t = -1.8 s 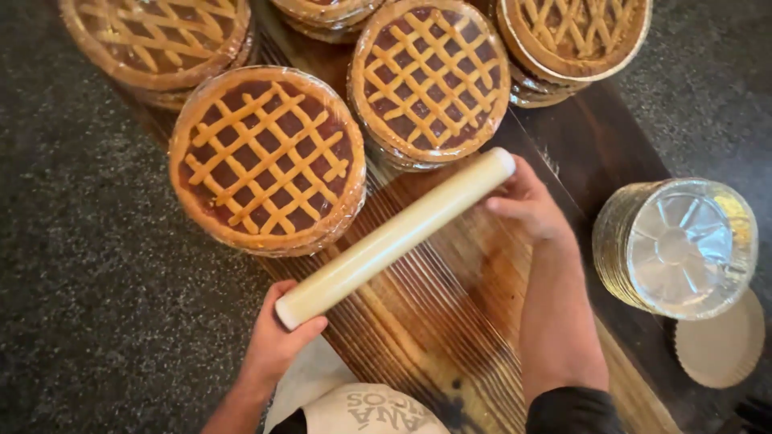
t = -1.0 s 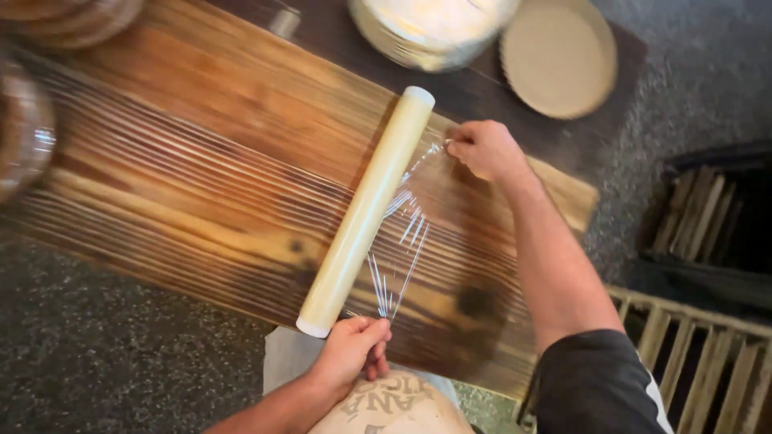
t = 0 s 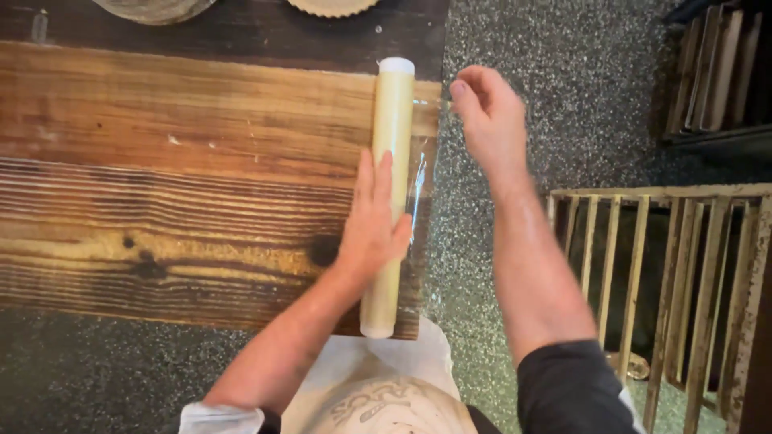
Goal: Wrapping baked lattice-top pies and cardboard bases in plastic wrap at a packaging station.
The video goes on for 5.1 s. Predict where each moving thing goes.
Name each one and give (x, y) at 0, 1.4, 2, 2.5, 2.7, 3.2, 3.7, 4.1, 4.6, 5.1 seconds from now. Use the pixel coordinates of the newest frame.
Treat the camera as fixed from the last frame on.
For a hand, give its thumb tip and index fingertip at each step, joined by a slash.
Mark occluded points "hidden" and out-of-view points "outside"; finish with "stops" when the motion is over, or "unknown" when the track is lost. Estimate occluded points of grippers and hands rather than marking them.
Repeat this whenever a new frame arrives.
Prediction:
roll of plastic wrap: (387, 199) (10, 163) (5, 153) (1, 168) stops
lattice-top pie: outside outside outside outside outside outside (118, 155) (238, 210) (244, 211) (244, 211)
aluminum foil pie pan: outside outside outside outside outside outside (58, 138) (205, 201) outside outside
sheet of clear plastic wrap: (422, 199) (265, 190) (230, 189) stops
left hand: (410, 222)/(391, 161) (17, 197)/outside (16, 198)/outside outside outside outside outside (91, 206)/(110, 208) outside outside
right hand: (459, 88)/(456, 80) (440, 101)/(444, 87) (506, 137)/(482, 115) outside outside outside (181, 102)/(210, 70) (293, 180)/(291, 157) outside outside

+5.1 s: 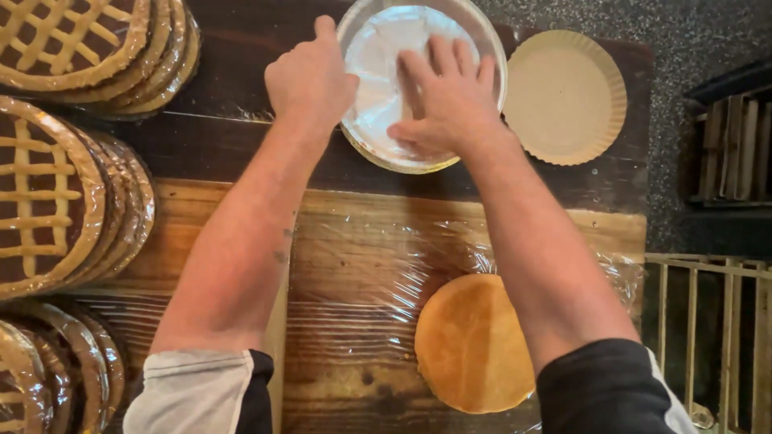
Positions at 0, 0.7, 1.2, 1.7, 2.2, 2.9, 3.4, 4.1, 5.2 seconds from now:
roll of plastic wrap: (279, 344) (279, 344) (279, 344) (279, 344) (279, 344) (235, 336) (210, 338) (202, 332) (209, 327)
aluminum foil pie pan: (421, 75) (425, 95) stops
fluted round cardboard base: (564, 98) (571, 93) (587, 102) (640, 265) (490, 347) stops
razor blade: (293, 170) (293, 170) (293, 170) (293, 170) (293, 170) (288, 164) (333, 220) hidden (300, 180)
left hand: (343, 78)/(325, 41) (363, 143)/(322, 78) (366, 321)/(350, 270) (527, 311)/(472, 233) (448, 349)/(430, 301) (261, 326)/(246, 267) (235, 326)/(217, 256) (231, 325)/(200, 258) (237, 323)/(209, 257)
right hand: (394, 133)/(405, 60) (521, 138)/(522, 134) (548, 130)/(553, 139) (771, 290)/(730, 299) (537, 367)/(554, 345) (285, 181)/(319, 179) (321, 229)/(338, 214) (311, 215)/(324, 215) (303, 180)/(317, 189)

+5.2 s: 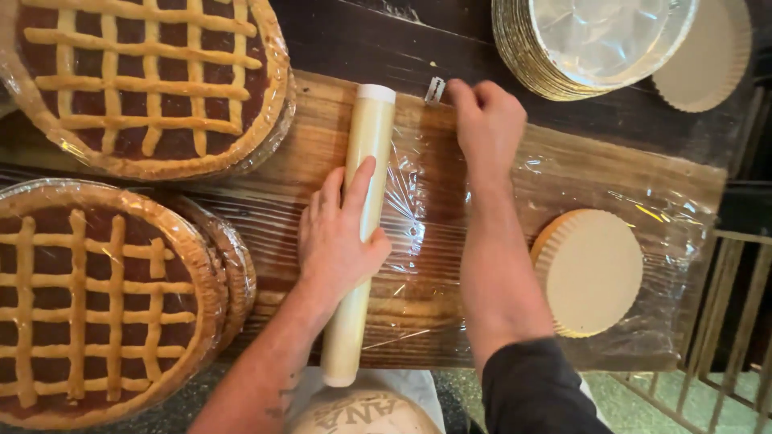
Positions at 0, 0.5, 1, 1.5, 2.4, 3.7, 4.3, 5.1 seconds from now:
roll of plastic wrap: (358, 235) (345, 213) (462, 240) stops
sheet of clear plastic wrap: (561, 259) (575, 258) (589, 263) (594, 282) (674, 309) (707, 317) (587, 284) (608, 282)
left hand: (378, 235)/(369, 160) (340, 222)/(318, 142) (408, 170)/(436, 142) (406, 176)/(443, 134) (671, 203)/(657, 202) (753, 222)/outside (575, 191)/(592, 195) (629, 299)/(648, 277)
right hand: (454, 91)/(462, 103) (491, 146)/(478, 121) (450, 181)/(456, 147) (401, 386)/(423, 363) (620, 399)/(626, 401) (705, 414)/(701, 420) (544, 381)/(545, 382) (634, 247)/(625, 244)

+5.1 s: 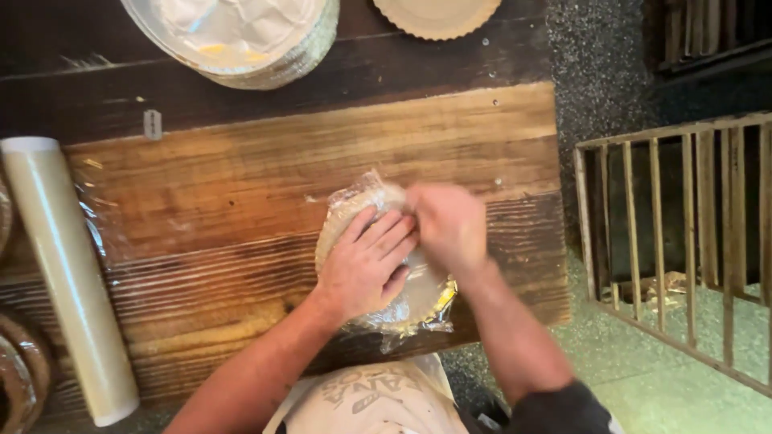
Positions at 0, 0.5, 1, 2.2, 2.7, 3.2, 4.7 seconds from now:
sheet of clear plastic wrap: (386, 253) (377, 258) (375, 262) (390, 269) (389, 266) (381, 265) (378, 259)
left hand: (408, 266)/(415, 238) (382, 186)/(375, 183) (353, 216)/(351, 198) (401, 326)/(399, 245) (399, 315)/(406, 239) (336, 337)/(326, 334) (367, 306)/(361, 292)
right hand: (408, 207)/(404, 206) (376, 254)/(376, 229) (377, 247)/(369, 224) (465, 325)/(459, 335) (417, 299)/(409, 309) (395, 311)/(408, 309) (364, 305)/(378, 285)

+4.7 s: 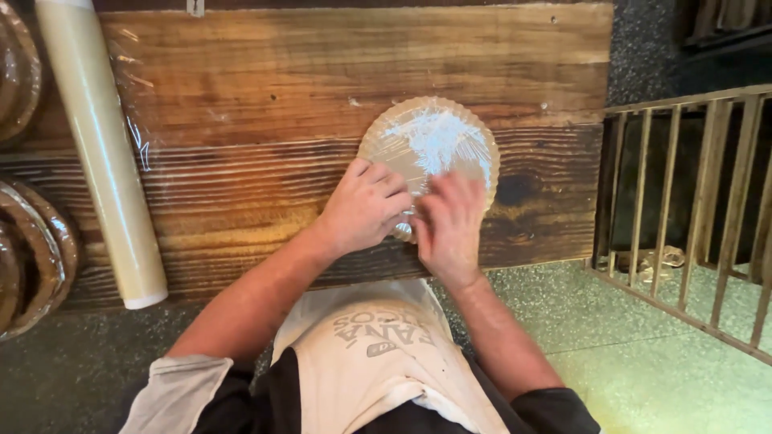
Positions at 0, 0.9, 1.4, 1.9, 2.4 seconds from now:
lattice-top pie: (428, 169) (519, 226) outside outside outside
fluted round cardboard base: (428, 168) (527, 229) outside outside outside
sheet of clear plastic wrap: (428, 168) (523, 227) outside outside outside
left hand: (409, 218)/(405, 202) (518, 293)/(519, 169) outside outside outside
right hand: (409, 213)/(424, 195) (467, 218)/(529, 169) (168, 153)/(138, 139) (201, 194)/(197, 159) (184, 201)/(183, 164)

